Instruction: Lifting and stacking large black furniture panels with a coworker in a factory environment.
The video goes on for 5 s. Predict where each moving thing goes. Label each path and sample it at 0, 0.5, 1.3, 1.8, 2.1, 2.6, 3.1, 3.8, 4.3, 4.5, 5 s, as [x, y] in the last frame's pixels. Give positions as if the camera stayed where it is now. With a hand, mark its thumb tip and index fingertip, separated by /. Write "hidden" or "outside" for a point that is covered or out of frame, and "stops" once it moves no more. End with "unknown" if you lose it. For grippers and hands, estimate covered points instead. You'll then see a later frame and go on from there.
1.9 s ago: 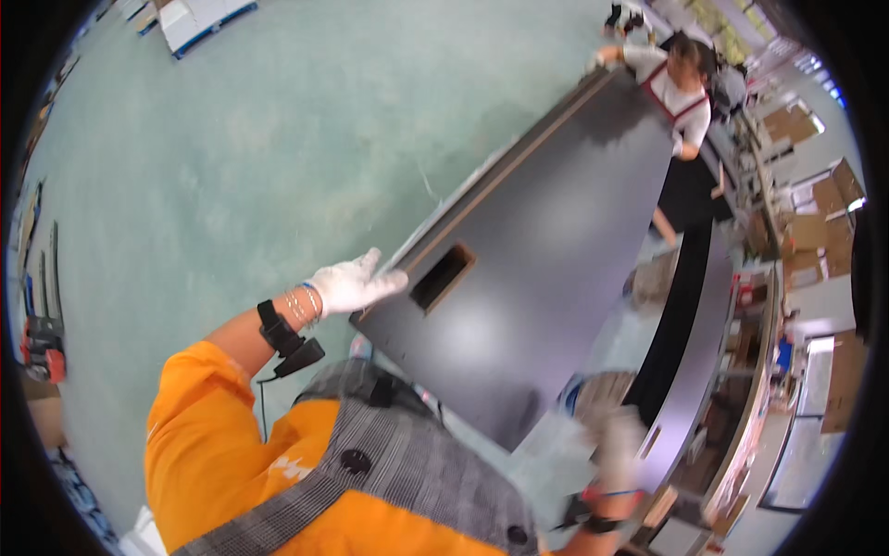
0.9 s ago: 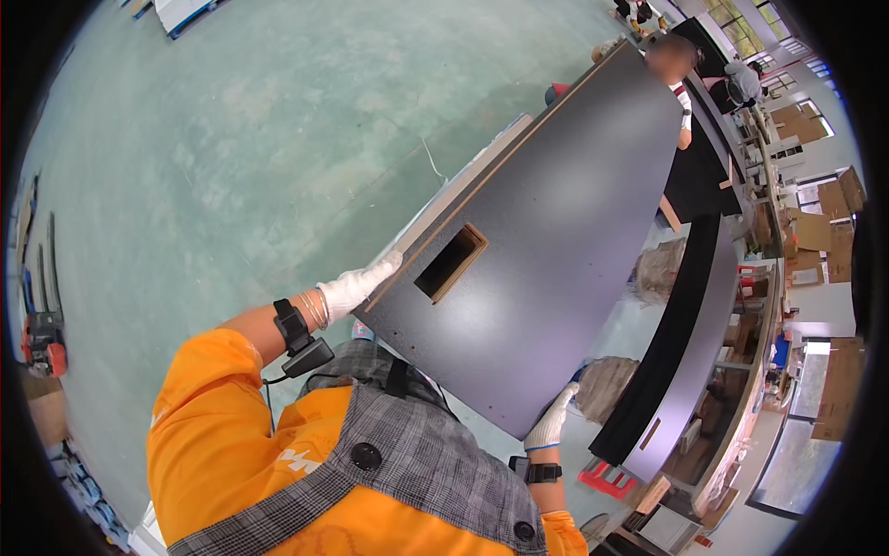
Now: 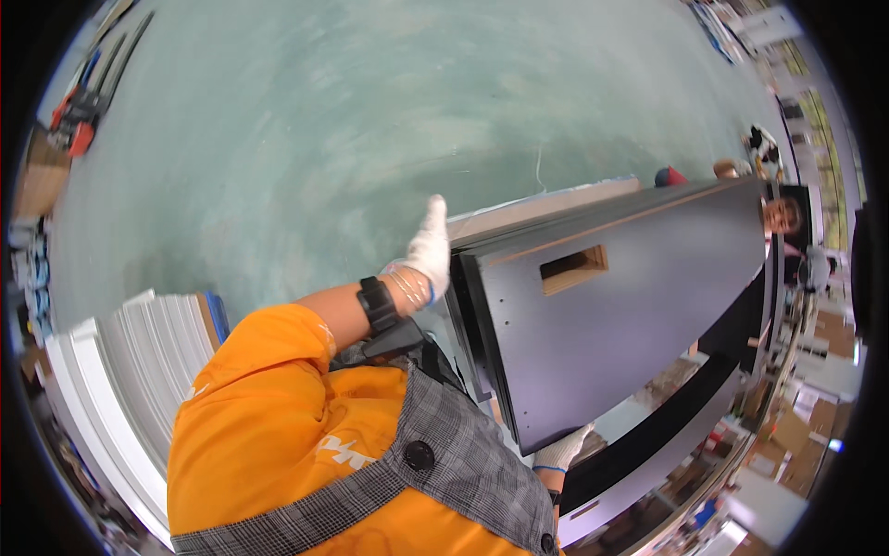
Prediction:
bundle of black furniture panels: [639, 285] [656, 275] [644, 292] [632, 290] [620, 302] [632, 305] [631, 296] [633, 300] [714, 397] stops
left hand: [437, 197]/[440, 215] [450, 222]/[470, 235] [540, 250]/[525, 237] [520, 247]/[510, 243] [532, 232]/[517, 234] [548, 225]/[523, 226] [541, 218]/[517, 218] [531, 203]/[511, 194] [588, 359]/[619, 328] [598, 454]/[632, 448] [574, 505]/[579, 482]
right hand: [593, 420]/[575, 402] [598, 418]/[577, 406] [563, 429]/[551, 419] [517, 433]/[559, 420] [555, 433]/[540, 407] [562, 425]/[547, 401] [498, 441]/[503, 427] [417, 472]/[403, 467] [403, 524]/[394, 514] [381, 530]/[376, 520] [399, 548]/[396, 542]

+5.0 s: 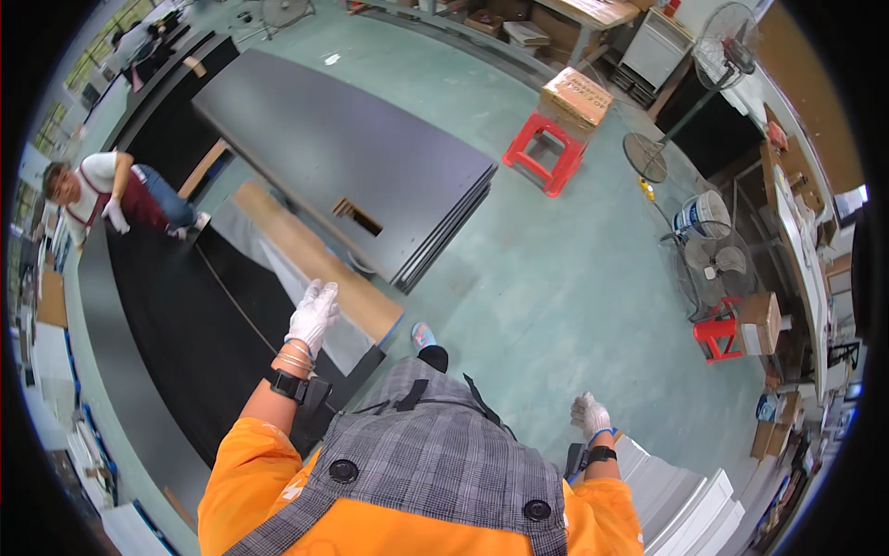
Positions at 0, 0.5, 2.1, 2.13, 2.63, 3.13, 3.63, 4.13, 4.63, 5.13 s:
bundle of black furniture panels: [347, 153] [348, 158] [333, 153] [333, 153] [325, 161] [315, 159] [300, 159] [299, 139] [267, 164] [166, 292]
left hand: [331, 288]/[318, 285] [350, 250]/[358, 257] [324, 267]/[333, 293] [325, 268]/[333, 294] [327, 272]/[340, 290] [338, 264]/[338, 282] [348, 250]/[357, 264] [353, 255]/[371, 256] [300, 312]/[318, 320] [176, 487]/[206, 465]
right hand: [584, 391]/[575, 402] [533, 218]/[528, 225] [439, 172]/[451, 156] [439, 169]/[453, 151] [433, 143]/[445, 148] [434, 149]/[445, 158] [431, 143]/[448, 146] [414, 126]/[419, 147] [340, 164]/[362, 171] [249, 377]/[281, 353]

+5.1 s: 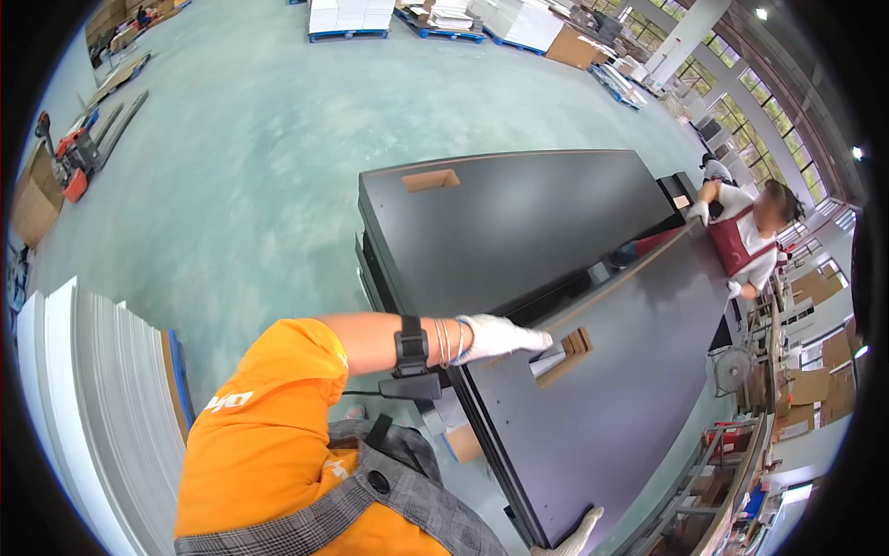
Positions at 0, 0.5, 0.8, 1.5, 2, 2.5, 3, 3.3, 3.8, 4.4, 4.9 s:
bundle of black furniture panels: [639, 361] [587, 228] [574, 224] [552, 223] [535, 211] [536, 206] [546, 203] [540, 205] [531, 193] [526, 147] [511, 141]
left hand: [555, 342]/[518, 344] [491, 194]/[462, 212] [476, 186]/[445, 204] [431, 170]/[437, 178] [432, 155]/[434, 185] [428, 168]/[423, 186] [438, 150]/[436, 174] [438, 147]/[435, 173] [413, 155]/[428, 167] [395, 213]/[409, 177] [400, 212]/[412, 184]
right hand: [604, 509]/[583, 500] [573, 375]/[547, 369] [553, 364]/[529, 360] [561, 357]/[539, 359] [555, 338]/[538, 344] [540, 329]/[518, 335] [540, 338]/[516, 335] [537, 335]/[512, 331] [550, 317]/[542, 325] [424, 182]/[452, 193] [422, 189]/[460, 211]

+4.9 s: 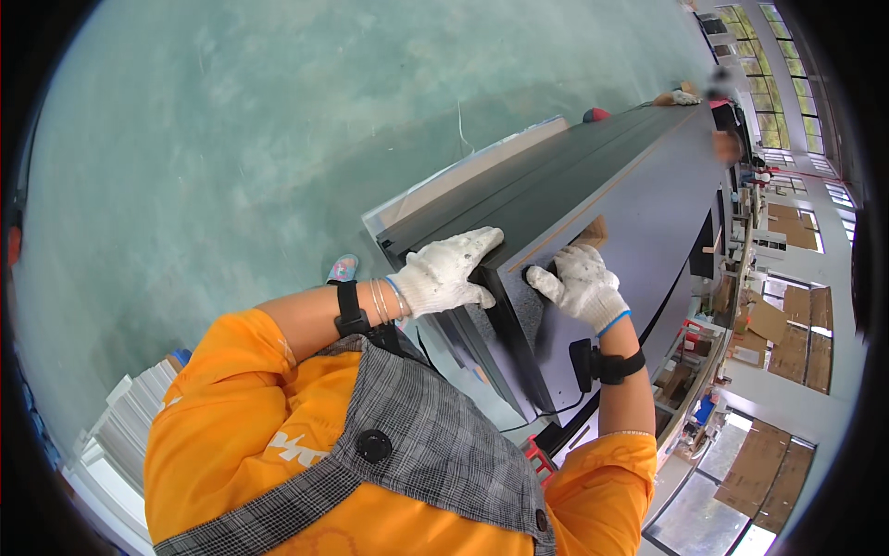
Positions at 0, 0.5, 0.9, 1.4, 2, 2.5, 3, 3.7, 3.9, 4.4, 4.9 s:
bundle of black furniture panels: [653, 229] [656, 227] [657, 222] [655, 218] [653, 225] [641, 240] [604, 257] [592, 246] [596, 246] [599, 246] [692, 291]
left hand: [490, 303]/[493, 233] [470, 303]/[479, 242] [487, 299]/[488, 241] [486, 298]/[487, 241] [483, 298]/[485, 245] [471, 293]/[481, 243] [505, 243]/[495, 218] [542, 214]/[520, 219] [538, 216]/[519, 221] [524, 204]/[505, 192] [557, 392]/[595, 371]
right hand: [524, 276]/[555, 275] [522, 279]/[563, 282] [522, 280]/[572, 291] [520, 284]/[571, 293] [515, 289]/[565, 292] [507, 284]/[549, 278] [623, 372]/[632, 362] [566, 389]/[551, 373] [579, 391]/[551, 373] [582, 391]/[556, 374] [500, 452]/[480, 449]

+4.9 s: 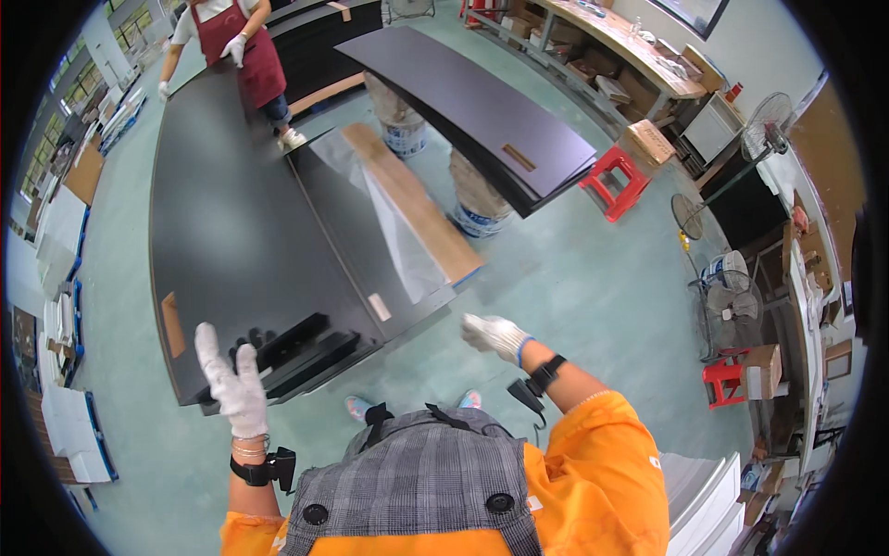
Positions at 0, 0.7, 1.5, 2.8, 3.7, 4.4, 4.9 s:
bundle of black furniture panels: [465, 104] [465, 104] [472, 130] [462, 136] [455, 140] [438, 117] [436, 91]
left hand: [242, 349]/[204, 329] [486, 229]/[463, 225] [495, 180]/[483, 192] [481, 186]/[472, 192] [474, 188]/[464, 206] [492, 185]/[480, 214] [495, 186]/[493, 200]
right hand: [465, 312]/[462, 336] [583, 315]/[575, 325] [586, 144]/[589, 147] [561, 150]/[572, 150] [549, 154]/[555, 159] [527, 112]/[527, 128] [535, 129]/[536, 149]

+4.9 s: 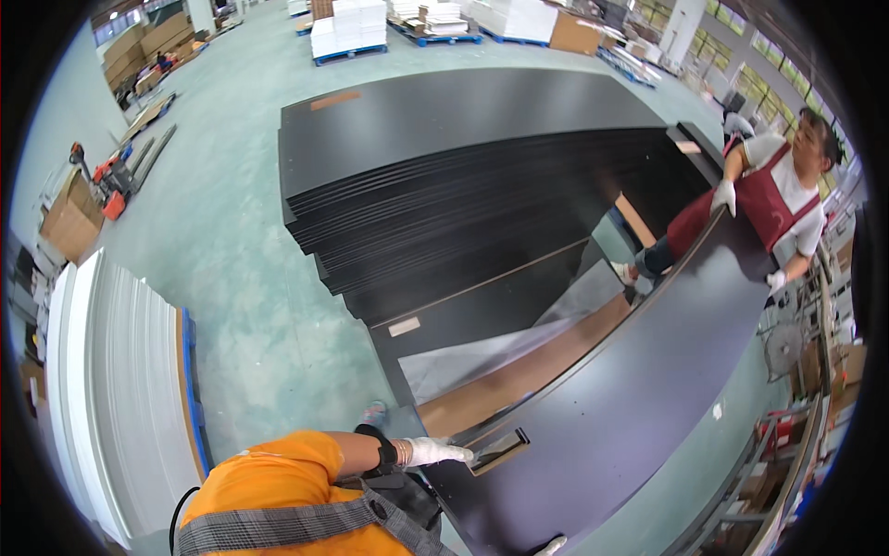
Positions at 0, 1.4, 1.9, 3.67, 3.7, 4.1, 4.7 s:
bundle of black furniture panels: [646, 389] [426, 113] [393, 86] [356, 95] [357, 96] [375, 100] [381, 105]
left hand: [469, 454]/[464, 452] outside [314, 91]/[333, 100] [303, 65]/[335, 86] [303, 66]/[334, 86] [301, 77]/[329, 94] [296, 126]/[306, 118]
right hand: [565, 522]/[542, 522] [382, 187]/[389, 220] [369, 198]/[383, 210] [351, 181]/[368, 186] [353, 184]/[371, 188] [356, 221]/[368, 227] [304, 211]/[319, 221]

